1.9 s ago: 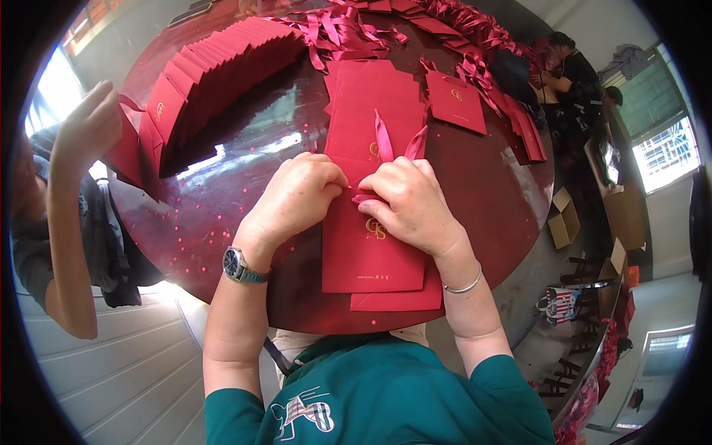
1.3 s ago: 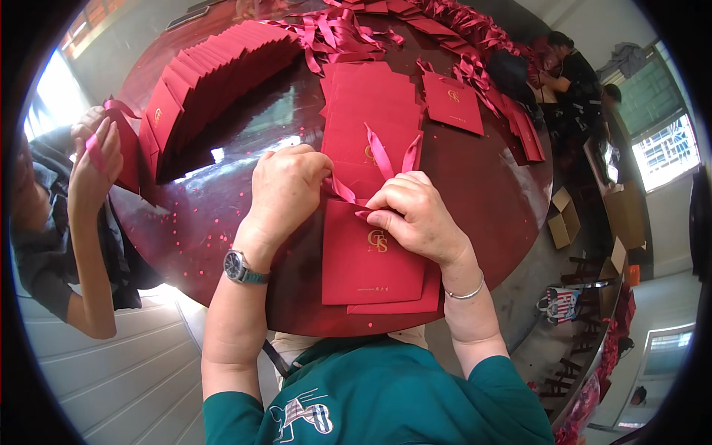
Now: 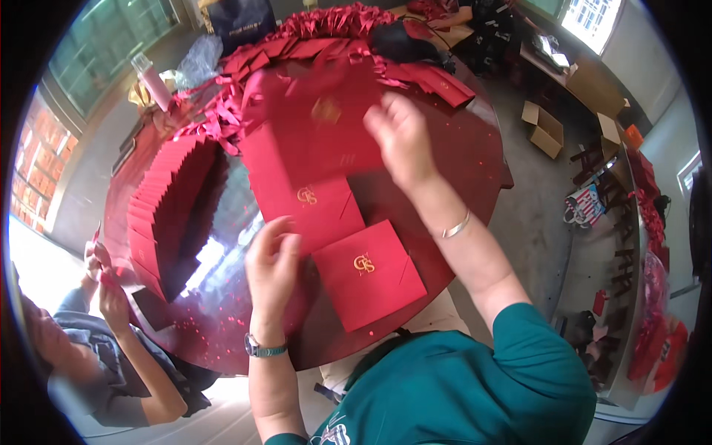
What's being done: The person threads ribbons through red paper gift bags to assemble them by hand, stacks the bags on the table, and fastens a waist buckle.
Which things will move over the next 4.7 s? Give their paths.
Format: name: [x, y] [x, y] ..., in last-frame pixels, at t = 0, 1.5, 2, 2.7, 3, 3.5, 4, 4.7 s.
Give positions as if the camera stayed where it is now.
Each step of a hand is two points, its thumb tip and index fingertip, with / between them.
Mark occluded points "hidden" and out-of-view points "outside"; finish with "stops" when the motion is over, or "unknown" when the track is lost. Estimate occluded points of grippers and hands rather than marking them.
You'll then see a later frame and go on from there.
red paper gift bag with gold logo: [323, 122] [355, 112] stops
red paper gift bag with gold logo: [368, 274] [368, 274] [368, 274] [325, 249] [337, 252] [331, 259] stops
pink satin ribbon: hidden [221, 119] [369, 157] [355, 194] [357, 180] stops
left hand: [295, 239]/[290, 222] [361, 263]/[354, 242] [357, 264]/[348, 238] [301, 228]/[293, 208] [314, 228]/[312, 210] [321, 234]/[325, 219] [321, 230]/[325, 217] [326, 232]/[323, 224]
right hand: [366, 116]/[360, 106] [227, 100]/[217, 95] [399, 121]/[385, 105] [349, 173]/[340, 167] [340, 207]/[340, 203] [338, 221]/[337, 218] stops

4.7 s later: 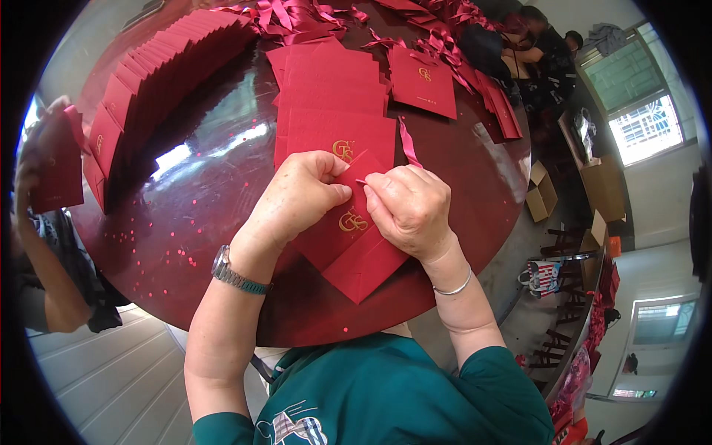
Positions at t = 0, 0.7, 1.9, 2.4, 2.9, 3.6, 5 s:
red paper gift bag with gold logo: [355, 230] [356, 231] [356, 237] [351, 245] [350, 259] [353, 236] [344, 249]
pink satin ribbon: [411, 154] [409, 148] [412, 154] [375, 204] [389, 224] [377, 194] [389, 197]
left hand: [346, 191]/[345, 179] [346, 193]/[353, 182] [346, 193]/[357, 180] [325, 200]/[346, 182] [349, 207]/[359, 201] [303, 203]/[308, 187] [296, 229]/[292, 218]
right hand: [371, 187]/[373, 181] [379, 179]/[379, 178] [370, 193]/[378, 194] [372, 188]/[363, 176] [378, 205]/[382, 202] [386, 179]/[386, 176] [337, 235]/[339, 231]

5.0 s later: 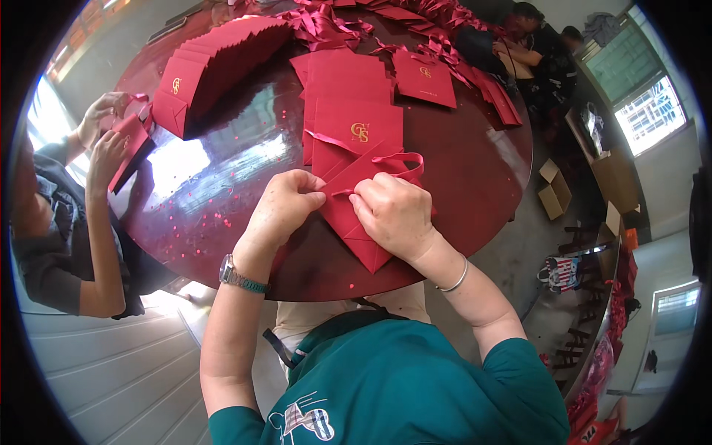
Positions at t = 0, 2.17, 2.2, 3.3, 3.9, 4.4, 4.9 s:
red paper gift bag with gold logo: [365, 211] [374, 227] [374, 227] [393, 246] [391, 252] [393, 242] [388, 193]
pink satin ribbon: [400, 162] [344, 168] [343, 168] [346, 202] [353, 208] [362, 199] [338, 147]
left hand: [323, 195]/[319, 189] [332, 199]/[335, 193] [332, 196]/[336, 191] [318, 208]/[328, 191] [360, 211]/[357, 204] [369, 218]/[365, 211] [338, 171]/[337, 161]
right hand: [358, 197]/[360, 193] [352, 214]/[354, 191] [352, 217]/[355, 193] [403, 197]/[394, 185] [378, 186]/[377, 180] [391, 153]/[392, 160] [427, 191]/[423, 160]

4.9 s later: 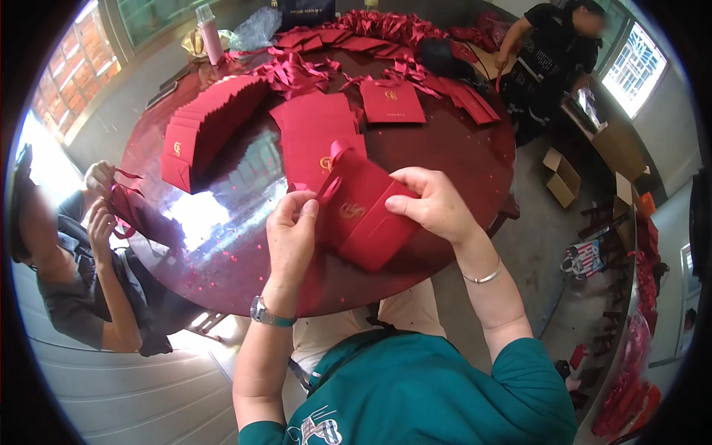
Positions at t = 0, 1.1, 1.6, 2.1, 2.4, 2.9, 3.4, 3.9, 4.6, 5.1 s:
red paper gift bag with gold logo: [363, 214] [361, 228] [355, 229] [381, 263] [381, 263] [382, 261] [372, 254] [363, 250] stops
pink satin ribbon: hidden [309, 83] [307, 67] [325, 184] [372, 181] [496, 193] [389, 220] [365, 206] [363, 198] [394, 243]
left hand: [314, 202]/[312, 194] [343, 200]/[337, 176] [341, 195]/[336, 170] [316, 172]/[318, 158] [371, 220]/[373, 199] [369, 234]/[366, 206] [360, 229]/[357, 211] [353, 217]/[351, 203] [346, 212]/[347, 200] [345, 212]/[347, 206]
right hand: [387, 204]/[383, 178] [324, 83]/[319, 80] [327, 75]/[325, 74] [368, 243]/[360, 231] [373, 172]/[354, 186] [586, 159]/[572, 147] [394, 223]/[396, 218] [371, 206]/[376, 206] [359, 204]/[360, 187] [356, 197]/[353, 187]

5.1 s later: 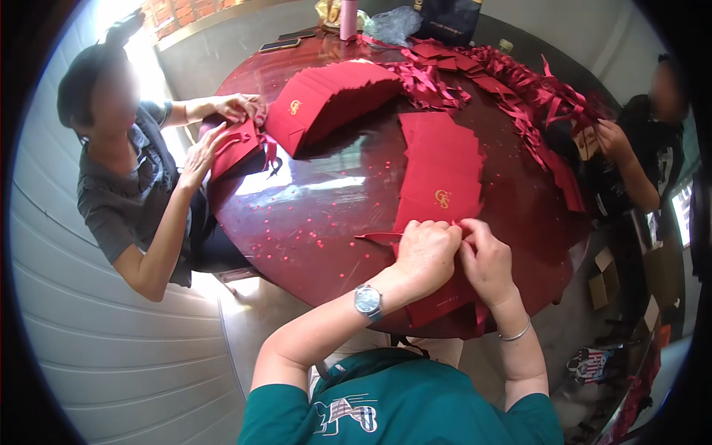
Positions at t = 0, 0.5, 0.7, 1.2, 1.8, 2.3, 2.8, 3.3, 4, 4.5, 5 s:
red paper gift bag with gold logo: [443, 284] [430, 295] [440, 296] [421, 298] [421, 289] [411, 293] [421, 286] [419, 259] [436, 269] stops
pink satin ribbon: [478, 295] [485, 314] [490, 319] [476, 322] [450, 275] [449, 283] [460, 292] [454, 293] [443, 238] [442, 251] [446, 249]
left hand: [446, 247]/[450, 243] [451, 252]/[455, 249] [456, 259]/[459, 254] [428, 251]/[425, 252] [397, 194]/[395, 193] [377, 197]/[378, 193] [396, 256]/[394, 242] [395, 227]/[390, 215] [410, 238]/[407, 227] [410, 239]/[409, 233] [410, 242]/[409, 234]
right hand: [463, 240]/[464, 230] [462, 261]/[468, 252] [468, 264]/[473, 252] [444, 279]/[447, 258] [448, 269]/[457, 247] [450, 270]/[446, 247] [478, 262]/[480, 246] [461, 322]/[453, 317] [438, 245]/[441, 245] [429, 245]/[434, 245] [432, 244]/[436, 248]

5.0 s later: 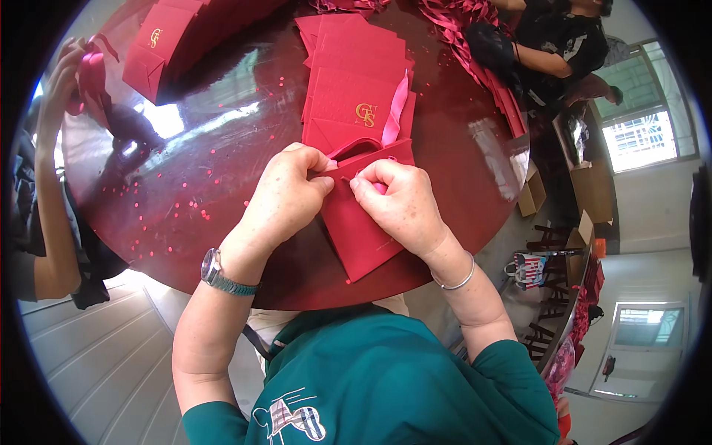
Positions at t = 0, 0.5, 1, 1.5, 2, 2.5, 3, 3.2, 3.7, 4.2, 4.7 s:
red paper gift bag with gold logo: [367, 211] [370, 213] [363, 198] [378, 218] [383, 231] [386, 238] [392, 270] [378, 253] [362, 251] [366, 255] [371, 260]
pink satin ribbon: [376, 186] [362, 179] [357, 166] [376, 182] [371, 196] [383, 214] [357, 212] [340, 194] [384, 213] [383, 202] [360, 213]
left hand: [325, 182]/[322, 171] [326, 184]/[327, 173] [324, 170]/[325, 163] [341, 177]/[341, 169] [343, 197]/[351, 190] [340, 192]/[345, 189] [309, 170]/[313, 167] [288, 142]/[289, 140] [365, 202]/[375, 195] [364, 210]/[369, 205] [341, 199]/[358, 193]
right hand: [356, 181]/[362, 185] [354, 177]/[359, 178] [353, 183]/[356, 160] [369, 186]/[365, 172] [372, 205]/[376, 195] [364, 236]/[377, 204] [365, 260]/[373, 220] [361, 247]/[365, 203] [388, 179]/[392, 182] [387, 170]/[388, 177] [370, 202]/[368, 189]

